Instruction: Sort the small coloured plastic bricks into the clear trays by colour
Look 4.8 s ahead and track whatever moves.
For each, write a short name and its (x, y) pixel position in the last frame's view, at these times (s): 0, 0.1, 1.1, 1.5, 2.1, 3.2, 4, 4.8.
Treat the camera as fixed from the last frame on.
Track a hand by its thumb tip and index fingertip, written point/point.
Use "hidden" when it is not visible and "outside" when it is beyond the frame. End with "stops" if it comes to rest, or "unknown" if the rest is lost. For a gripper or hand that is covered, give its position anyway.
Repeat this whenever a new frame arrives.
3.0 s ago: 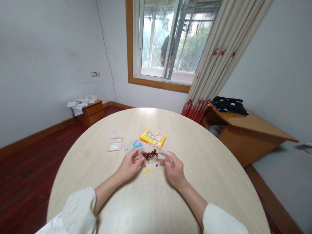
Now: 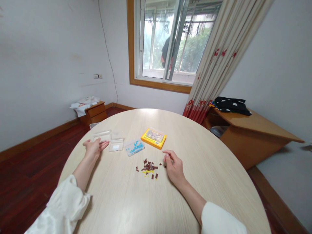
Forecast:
clear hinged plastic box: (135, 148) (135, 148) (135, 148) (137, 147) (143, 153) (155, 166) (154, 153) (153, 155)
bunch of blue bricks: (136, 147) (136, 147) (136, 147) (139, 146) (145, 153) (156, 169) (151, 157) (150, 160)
left hand: (101, 140)/(91, 138) (101, 139)/(92, 138) (100, 140)/(95, 136) (134, 150)/(133, 142) (142, 160)/(143, 147) (152, 171)/(151, 152) (142, 153)/(142, 142) (143, 155)/(144, 152)
right hand: (167, 154)/(162, 153) (167, 154)/(162, 153) (167, 154)/(162, 153) (167, 154)/(162, 153) (158, 160)/(155, 152) (165, 158)/(158, 156) (169, 157)/(164, 151) (170, 161)/(164, 155)

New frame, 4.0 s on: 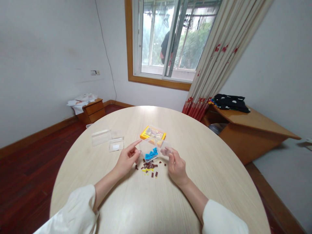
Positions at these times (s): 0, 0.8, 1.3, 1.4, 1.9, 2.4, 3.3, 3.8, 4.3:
clear hinged plastic box: (154, 151) (153, 153) (152, 157) (152, 157) (148, 148) (135, 139) stops
bunch of blue bricks: (151, 155) (150, 158) (146, 166) stops
left hand: (142, 151)/(142, 140) (143, 153)/(144, 149) (143, 152)/(143, 150) (143, 153)/(144, 150) (139, 146)/(136, 147) (133, 146)/(132, 147) (134, 148)/(135, 148) (133, 145)/(135, 149) (130, 146)/(131, 148)
right hand: (170, 155)/(165, 148) (171, 158)/(164, 153) (169, 160)/(162, 160) (169, 161)/(161, 161) (166, 155)/(162, 145) (163, 154)/(160, 143) (161, 155)/(157, 146) stops

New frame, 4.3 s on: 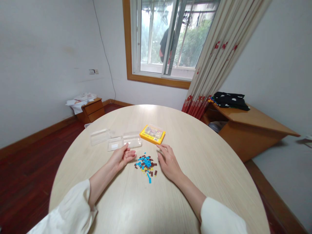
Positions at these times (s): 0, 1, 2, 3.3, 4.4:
clear hinged plastic box: (154, 131) (154, 131) (154, 131) (158, 139) (144, 155)
yellow hinged plastic box: (153, 135) (153, 135) (153, 135) (156, 142) (157, 142)
bunch of cream bricks: hidden hidden hidden (158, 140) (146, 159)
left hand: (129, 145)/(129, 147) (130, 146)/(129, 149) (136, 148)/(130, 152) (136, 149)/(130, 153) (143, 159)/(143, 148)
right hand: (160, 154)/(156, 146) (161, 152)/(158, 145) (161, 152)/(158, 142) (165, 147)/(163, 142) (149, 165)/(146, 151)

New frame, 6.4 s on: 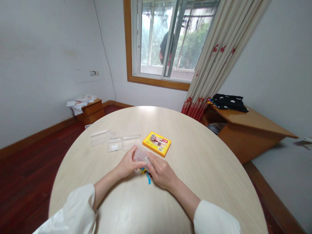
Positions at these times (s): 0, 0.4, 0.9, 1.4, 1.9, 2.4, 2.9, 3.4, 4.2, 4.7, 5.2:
clear hinged plastic box: (143, 157) (147, 162) (150, 152) (147, 153) (144, 158) (144, 150) (136, 142) (136, 141) (143, 144) (152, 144) (154, 138)
yellow hinged plastic box: (156, 144) (156, 144) (156, 144) (156, 144) (156, 144) (156, 144) (156, 143) (158, 143) (167, 138) (172, 135) (166, 135)
bunch of cream bricks: (148, 165) (149, 167) (148, 155) (145, 160) (144, 161) stops
left hand: (148, 164)/(142, 154) (148, 168)/(144, 156) (143, 157)/(140, 142) (142, 153)/(142, 146) (138, 151)/(140, 145) (137, 147)/(137, 148) (135, 144)/(131, 144) (135, 145)/(129, 138) (138, 147)/(137, 140) (139, 151)/(140, 144) (138, 147)/(141, 147)
right hand: (148, 166)/(144, 153) (156, 160)/(149, 157) (162, 157)/(155, 152) (164, 162)/(155, 156) (159, 170)/(151, 164) (153, 168)/(154, 150) (162, 150)/(161, 145) (162, 155)/(167, 144) (170, 145)/(178, 141) (177, 141)/(184, 141) (170, 147)/(178, 141)

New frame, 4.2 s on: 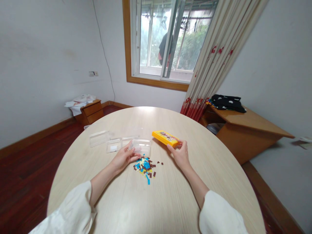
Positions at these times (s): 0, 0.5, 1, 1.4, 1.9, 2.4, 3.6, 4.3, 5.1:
clear hinged plastic box: (141, 144) (150, 145) (152, 139) stops
yellow hinged plastic box: (166, 138) (170, 136) (165, 136) (141, 153) (140, 151) (140, 153) (151, 144) (153, 148) (156, 155)
bunch of green bricks: hidden hidden hidden hidden hidden hidden (149, 157) (143, 166) (143, 167)
left hand: (137, 148)/(136, 141) (138, 151)/(139, 144) (137, 148)/(140, 147) (138, 163)/(143, 152) (137, 162)/(142, 150) (136, 165)/(142, 153) (136, 149)/(136, 147) (136, 156)/(134, 152) (134, 154)/(132, 151)
right hand: (169, 145)/(177, 141) (175, 141)/(182, 141) (169, 147)/(177, 141) (151, 170)/(157, 152) (149, 168)/(155, 153) (154, 164)/(155, 154) (171, 147)/(167, 152) (174, 149)/(168, 150) (169, 158)/(162, 155)

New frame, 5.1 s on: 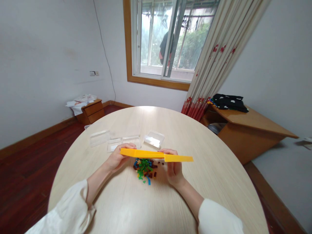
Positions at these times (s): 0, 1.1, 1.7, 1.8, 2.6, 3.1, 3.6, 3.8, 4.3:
yellow hinged plastic box: (156, 155) (184, 147) stops
left hand: (134, 154)/(132, 151) (128, 142)/(123, 150) (128, 142)/(125, 150) (129, 142)/(125, 150) (130, 144)/(128, 150) (131, 145)/(131, 148) (128, 150)/(130, 145) (125, 149)/(126, 144) (124, 149)/(126, 149)
right hand: (169, 158)/(163, 155) (198, 142)/(199, 142) (194, 143)/(190, 139) (182, 144)/(178, 140) (160, 151)/(155, 149) (158, 153)/(155, 149) (161, 151)/(158, 145) (167, 149)/(166, 141) (167, 150)/(165, 146)

